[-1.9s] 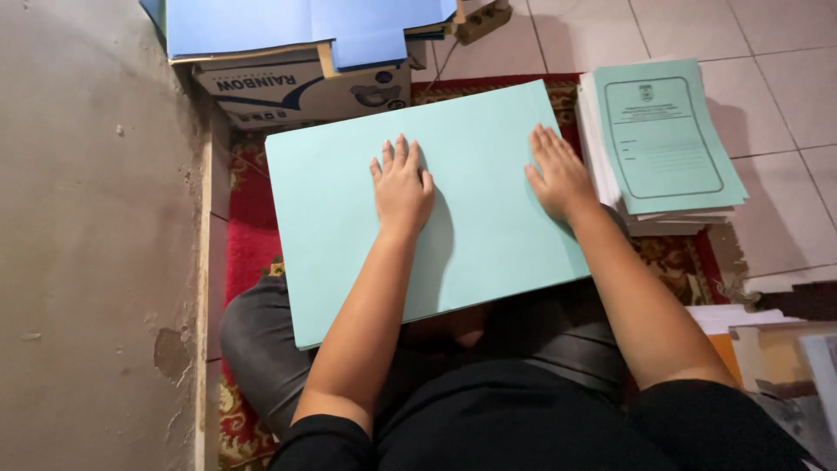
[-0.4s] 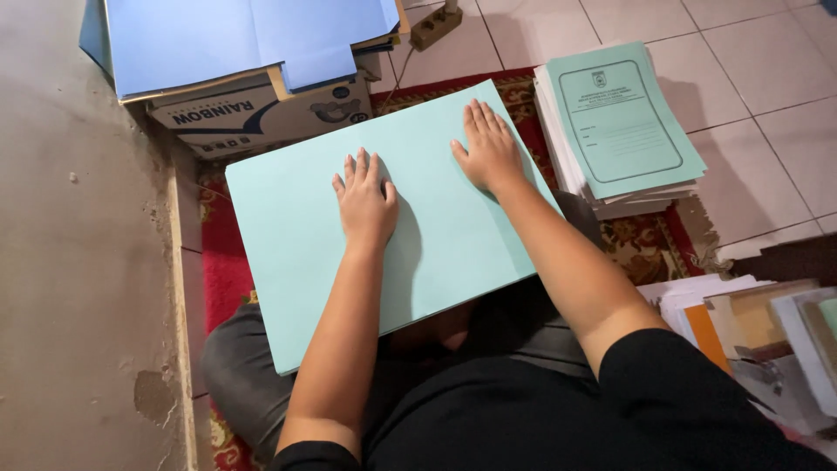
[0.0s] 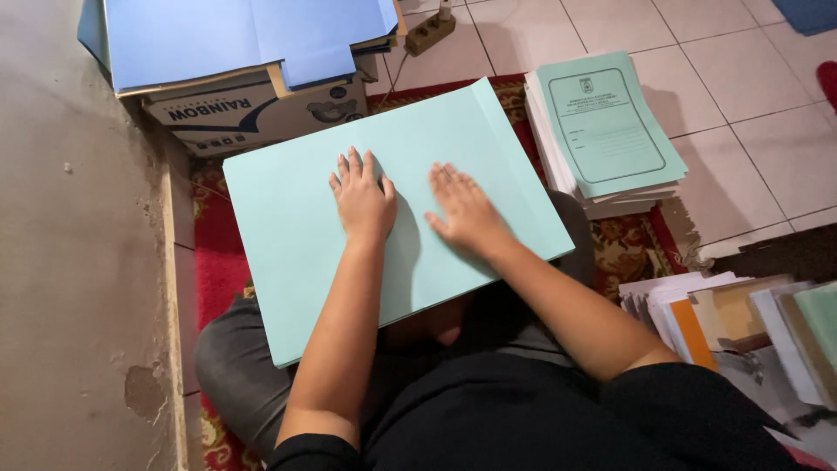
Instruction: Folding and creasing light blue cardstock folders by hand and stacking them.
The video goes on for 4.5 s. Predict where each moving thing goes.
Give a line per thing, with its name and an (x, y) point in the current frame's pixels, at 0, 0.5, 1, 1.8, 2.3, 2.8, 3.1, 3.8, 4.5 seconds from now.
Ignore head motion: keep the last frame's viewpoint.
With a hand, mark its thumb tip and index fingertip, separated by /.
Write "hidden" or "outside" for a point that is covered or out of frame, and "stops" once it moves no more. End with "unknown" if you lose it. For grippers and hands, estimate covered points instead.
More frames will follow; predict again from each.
left hand: (383, 180)/(368, 153) (382, 183)/(369, 155) (383, 182)/(369, 152) (399, 170)/(382, 144) (392, 183)/(378, 154) (340, 178)/(330, 147) (340, 175)/(327, 145) (384, 186)/(374, 159) (383, 135)/(362, 115)
right hand: (427, 217)/(431, 173) (410, 150)/(415, 117) (468, 156)/(484, 124) (469, 162)/(484, 130) (467, 167)/(480, 133) (369, 234)/(363, 191) (345, 162)/(348, 122) (465, 156)/(482, 125) (468, 158)/(483, 128)

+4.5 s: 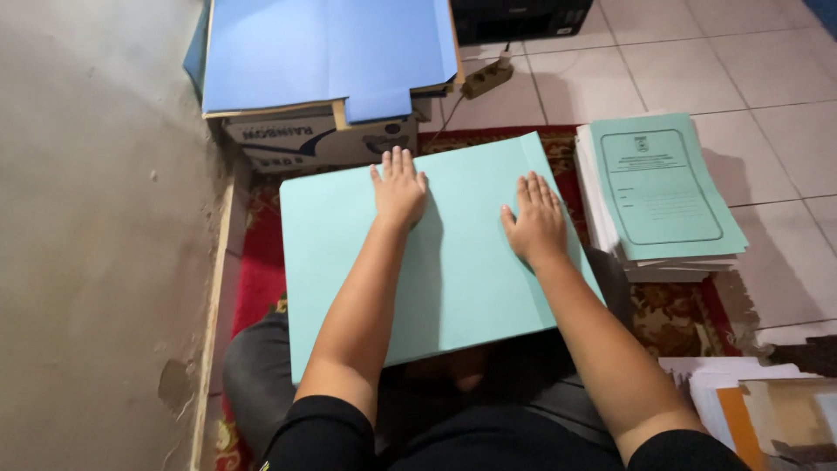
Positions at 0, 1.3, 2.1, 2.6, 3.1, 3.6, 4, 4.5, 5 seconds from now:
left hand: (423, 177)/(406, 156) (372, 212)/(367, 178) (457, 251)/(447, 213) (417, 167)/(402, 145) (418, 222)/(405, 191) (385, 219)/(376, 188) (409, 230)/(400, 197) (452, 253)/(437, 223) (412, 189)/(396, 166)
right hand: (503, 209)/(522, 182) (375, 183)/(390, 147) (505, 214)/(521, 188) (507, 217)/(521, 190) (462, 228)/(471, 197) (380, 196)/(391, 160) (483, 174)/(512, 151) (506, 219)/(526, 191) (510, 220)/(532, 193)

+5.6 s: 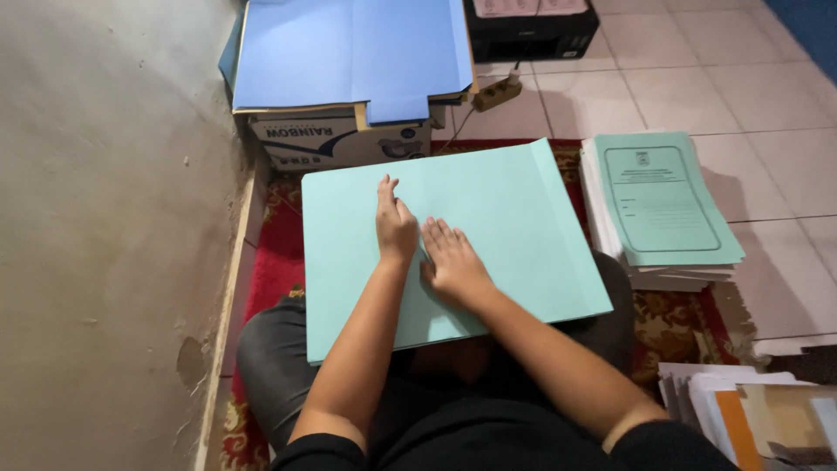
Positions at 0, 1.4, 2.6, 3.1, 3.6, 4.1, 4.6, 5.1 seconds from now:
left hand: (399, 206)/(398, 180) (478, 263)/(470, 232) (396, 189)/(392, 161) (423, 202)/(425, 184) (432, 204)/(425, 179) (438, 206)/(433, 181) (436, 207)/(425, 182) (476, 272)/(474, 240)
right hand: (423, 264)/(425, 226) (528, 211)/(540, 186) (420, 240)/(422, 205) (480, 149)/(497, 128) (540, 245)/(550, 215) (506, 170)/(523, 147) (515, 192)/(532, 168) (519, 195)/(536, 171)

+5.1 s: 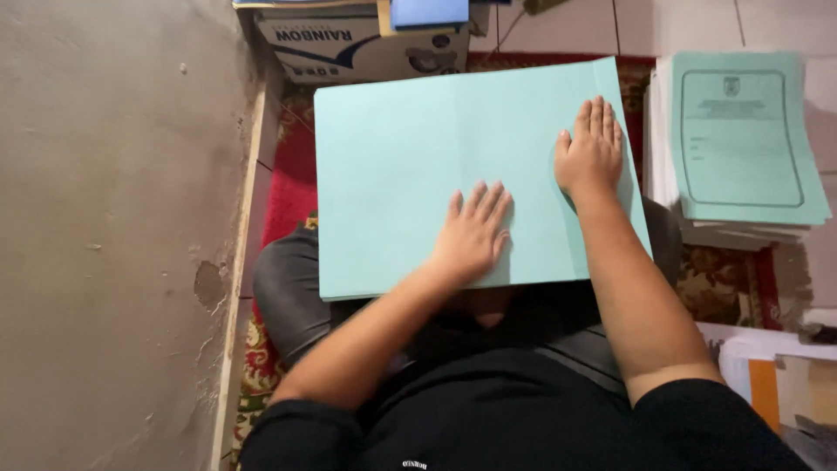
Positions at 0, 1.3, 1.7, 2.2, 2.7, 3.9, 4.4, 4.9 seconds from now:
left hand: (504, 225)/(504, 188) (424, 133)/(413, 101) (445, 144)/(430, 112) (453, 145)/(435, 112) (458, 151)/(448, 119) (493, 228)/(490, 188) (468, 115)/(453, 86) (466, 207)/(453, 169)
right hand: (563, 135)/(588, 105) (441, 188)/(445, 143) (462, 84)/(476, 49) (572, 191)/(592, 152) (561, 150)/(582, 113) (548, 139)/(576, 109) (540, 145)/(568, 114) (482, 205)/(491, 165)

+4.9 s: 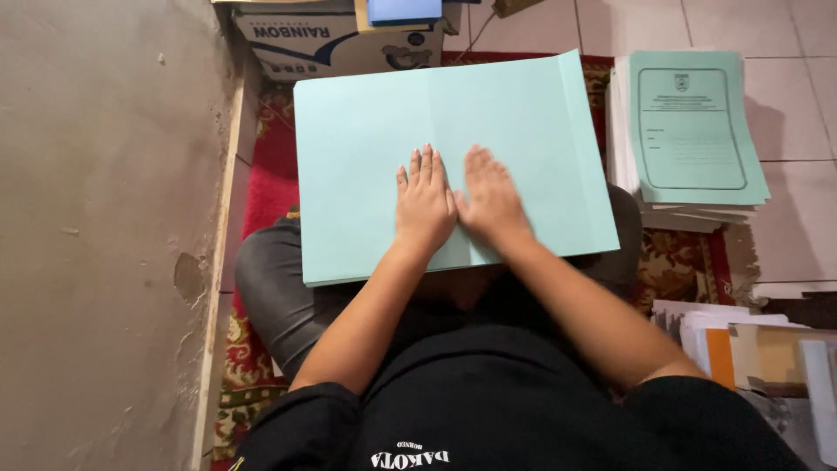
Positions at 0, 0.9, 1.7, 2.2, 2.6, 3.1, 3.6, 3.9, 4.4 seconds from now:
light blue-green cardstock folder with printed cover: (692, 127) (692, 127) (692, 127) (700, 152) (697, 145) (624, 120) (502, 130) (522, 138) (513, 152)
left hand: (448, 191)/(436, 154) (469, 115)/(437, 86) (452, 110)/(444, 83) (449, 109)/(445, 85) (448, 109)/(446, 88) (465, 121)/(492, 109) (454, 147)/(450, 121) (448, 145)/(430, 97) (456, 165)/(449, 129)
right hand: (463, 189)/(472, 151) (540, 200)/(573, 166) (568, 228)/(597, 191) (658, 209)/(664, 205) (677, 191)/(675, 185) (579, 194)/(577, 174) (559, 191)/(590, 153) (579, 192)/(601, 153) (573, 201)/(593, 155)

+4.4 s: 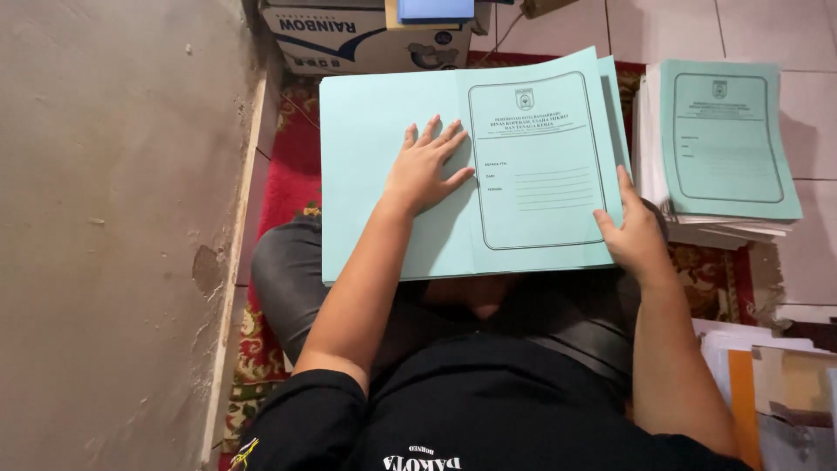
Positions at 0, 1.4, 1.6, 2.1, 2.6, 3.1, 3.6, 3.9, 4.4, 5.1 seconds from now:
light blue-green cardstock folder with printed cover: (536, 161) (533, 166) (532, 166) (529, 165) (493, 161) (470, 170) (462, 172) (464, 178) (452, 179) (462, 181)
right hand: (596, 216)/(621, 168) (588, 206)/(608, 175) (593, 199)/(608, 176) (629, 168)/(598, 154) (466, 215)/(461, 186) (465, 223)/(460, 185) (479, 213)/(473, 186) (567, 217)/(574, 183) (550, 177)/(577, 144) (559, 184)/(585, 154)

